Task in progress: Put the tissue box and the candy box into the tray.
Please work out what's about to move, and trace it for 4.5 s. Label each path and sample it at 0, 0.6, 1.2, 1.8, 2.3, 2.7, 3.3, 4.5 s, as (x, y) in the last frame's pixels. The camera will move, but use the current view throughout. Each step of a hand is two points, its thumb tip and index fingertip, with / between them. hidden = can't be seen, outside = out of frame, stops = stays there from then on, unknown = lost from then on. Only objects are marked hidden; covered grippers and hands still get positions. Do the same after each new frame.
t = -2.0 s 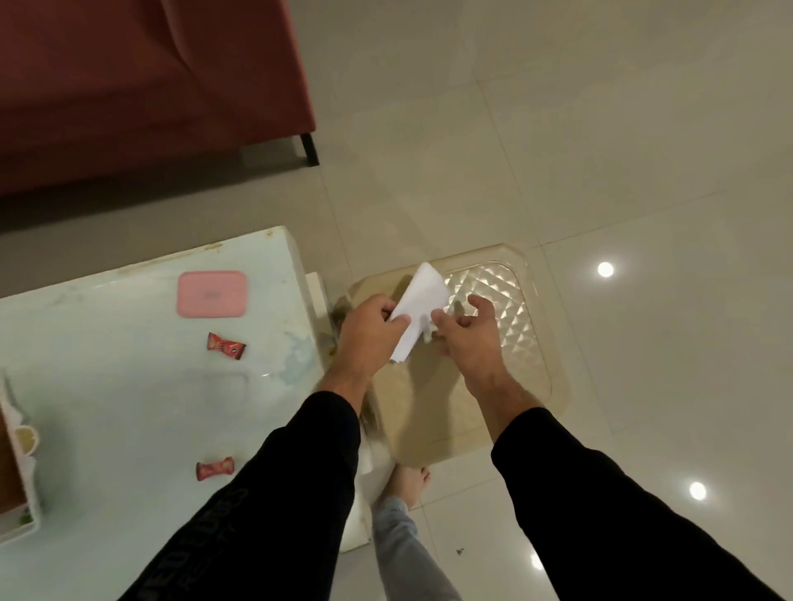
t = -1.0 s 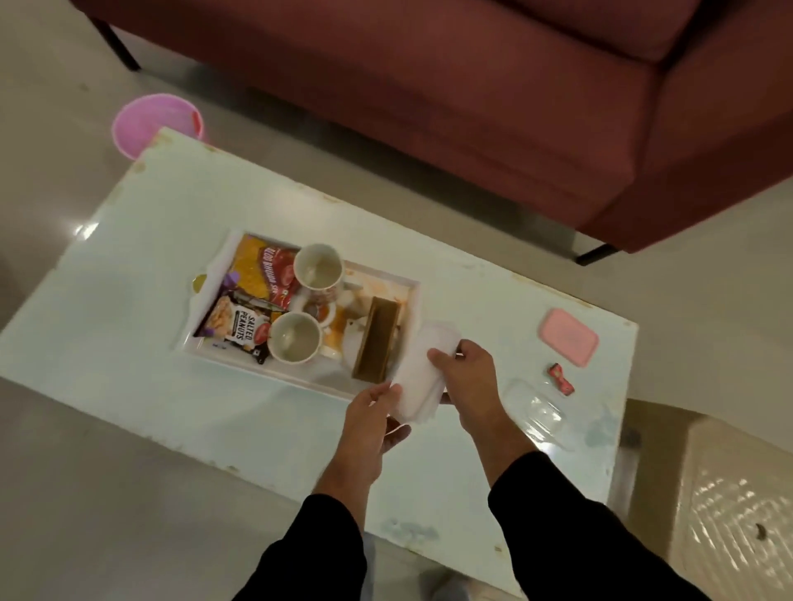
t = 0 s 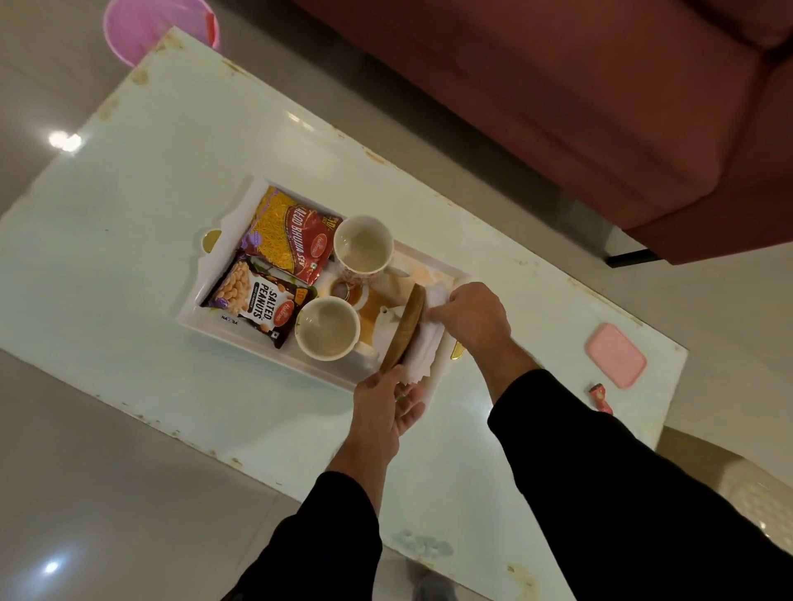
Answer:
red wrapped candy: (600, 398) (600, 398) (600, 398) (600, 398) (600, 398) (600, 398) (600, 397) (591, 429)
left hand: (405, 370)/(408, 371) (404, 380)/(403, 374) (401, 385)/(388, 354) (408, 385)/(388, 357) (530, 403)/(532, 394) (577, 434)/(576, 425) (596, 389)/(598, 376) (542, 499)/(541, 478)
right hand: (434, 318)/(450, 321) (445, 306)/(447, 315) (447, 319)/(450, 304) (453, 310)/(461, 298) (551, 378)/(551, 372) (652, 426)/(642, 424) (606, 400)/(608, 404) (601, 428)/(600, 430)

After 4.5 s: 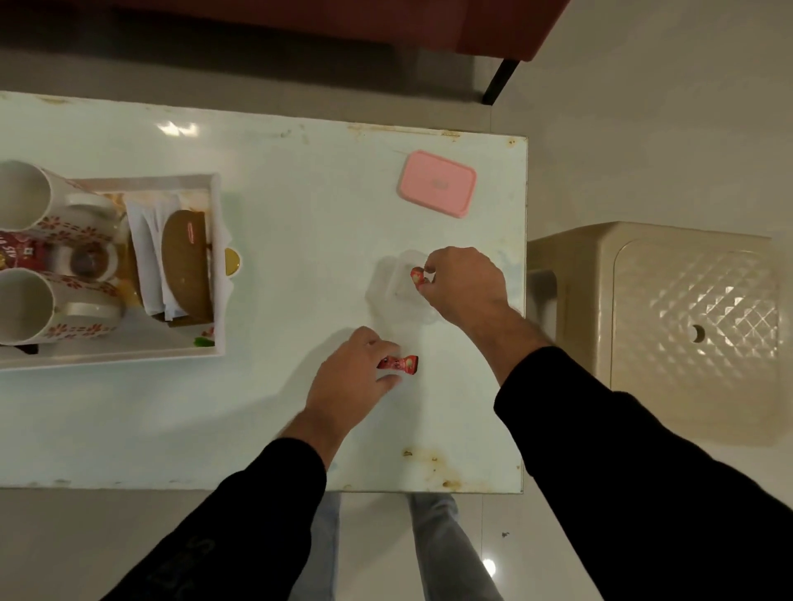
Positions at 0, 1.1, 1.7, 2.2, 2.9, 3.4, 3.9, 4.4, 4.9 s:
red wrapped candy: (419, 275) (446, 280) (456, 275) (456, 275) hidden hidden hidden hidden hidden
red wrapped candy: (399, 364) (428, 296) (428, 296) (428, 296) hidden hidden hidden hidden hidden
pink plastic lid: (436, 183) (436, 183) (424, 178) (447, 206) (440, 289) (439, 290) (393, 279) (328, 214) (328, 222)
clear plastic container: (411, 291) (411, 291) (411, 291) (411, 291) (438, 302) (437, 304) (399, 292) (337, 231) (334, 229)
left hand: (398, 372)/(397, 351) (392, 266)/(387, 244) (407, 248)/(403, 236) (396, 237)/(398, 238) (414, 287)/(415, 278) (409, 287)/(414, 289) (346, 289)/(352, 285) (240, 289)/(251, 282) outside
right hand: (421, 268)/(433, 271) (466, 279)/(464, 271) (427, 207)/(442, 156) (448, 237)/(459, 179) (446, 321)/(444, 265) (445, 319)/(446, 255) (381, 311)/(413, 273) (295, 219)/(358, 212) (213, 285)/(236, 280)

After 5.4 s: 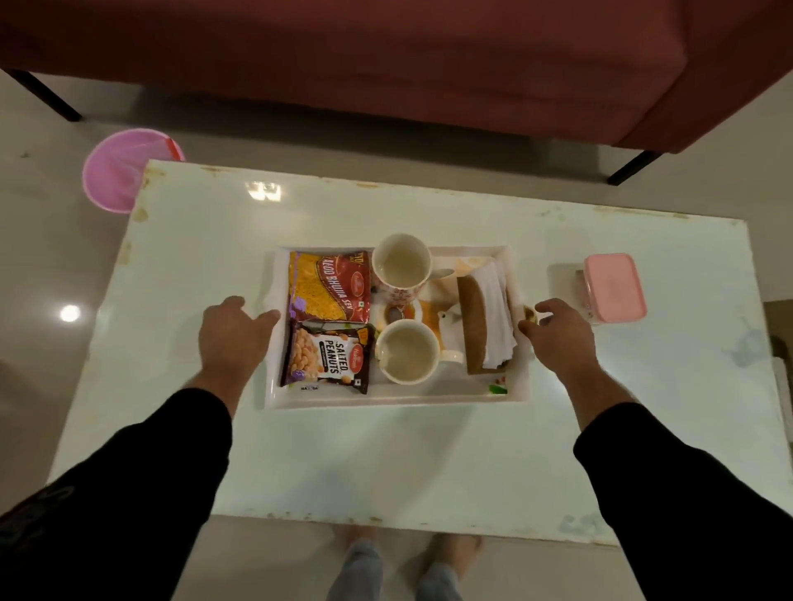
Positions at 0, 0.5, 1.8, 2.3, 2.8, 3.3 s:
pink plastic lid: (616, 288) (616, 288) (609, 282) (608, 288) (603, 284) (592, 282)
clear plastic container: (602, 294) (602, 294) (596, 291) (595, 297) (590, 293) (580, 292)
white serving tray: (396, 326) (403, 328) (412, 330) stops
left hand: (273, 309)/(242, 303) (288, 312)/(276, 303) (587, 284)/(586, 282) (595, 311)/(587, 311) (601, 325)/(594, 313) (592, 313)/(588, 305)
right hand: (519, 320)/(534, 309) (525, 330)/(534, 316) (611, 307)/(636, 279) (600, 313)/(625, 293) (602, 311)/(621, 283) (608, 322)/(613, 265)

